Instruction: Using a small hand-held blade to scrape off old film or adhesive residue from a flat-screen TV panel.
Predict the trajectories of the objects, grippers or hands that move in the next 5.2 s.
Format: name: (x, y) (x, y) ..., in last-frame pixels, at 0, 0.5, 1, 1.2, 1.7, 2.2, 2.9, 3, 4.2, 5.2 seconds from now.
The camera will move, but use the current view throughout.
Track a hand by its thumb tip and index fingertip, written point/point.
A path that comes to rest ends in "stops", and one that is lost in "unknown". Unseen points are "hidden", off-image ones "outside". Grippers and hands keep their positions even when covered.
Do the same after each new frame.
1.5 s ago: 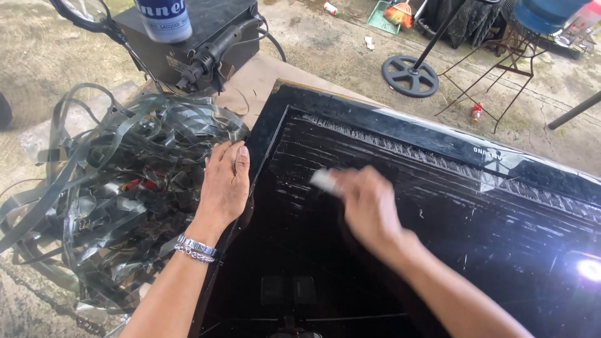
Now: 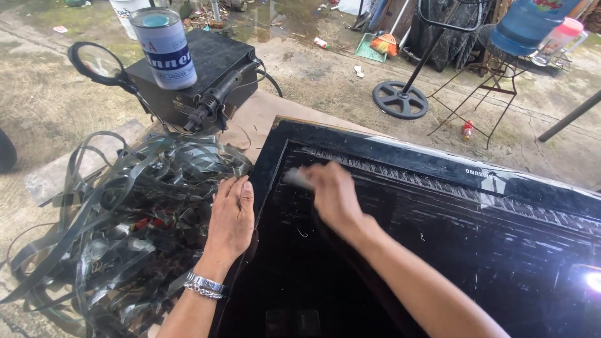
small metal scraper blade: (298, 177) (281, 223) (292, 231) (283, 233) (305, 174) (287, 186) (290, 172) (287, 189) (301, 150) (282, 183)
right hand: (310, 191)/(300, 191) (305, 224)/(293, 220) (317, 227)/(304, 228) (315, 222)/(305, 228) (314, 178)/(308, 174) (303, 189)/(296, 187) (303, 177)/(294, 173) (304, 187)/(294, 183) (306, 158)/(302, 153) (291, 182)/(285, 175)

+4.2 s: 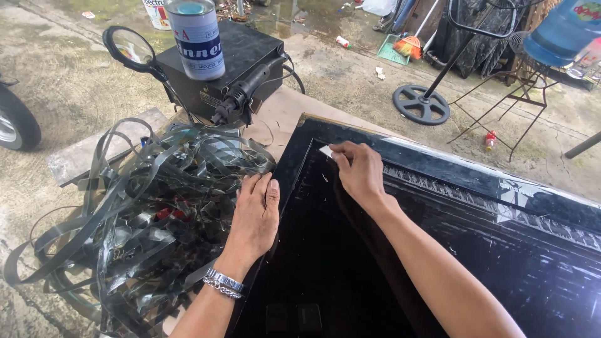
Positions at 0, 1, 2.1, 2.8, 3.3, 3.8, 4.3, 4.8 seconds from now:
small metal scraper blade: (328, 151) (306, 184) (324, 167) (335, 180) (302, 228) (282, 257) (303, 264) (396, 183)
right hand: (332, 159)/(328, 154) (316, 184)/(310, 176) (328, 181)/(324, 177) (336, 190)/(331, 192) (317, 231)/(312, 237) (308, 241)/(302, 240) (328, 244)/(316, 244) (400, 194)/(390, 194)

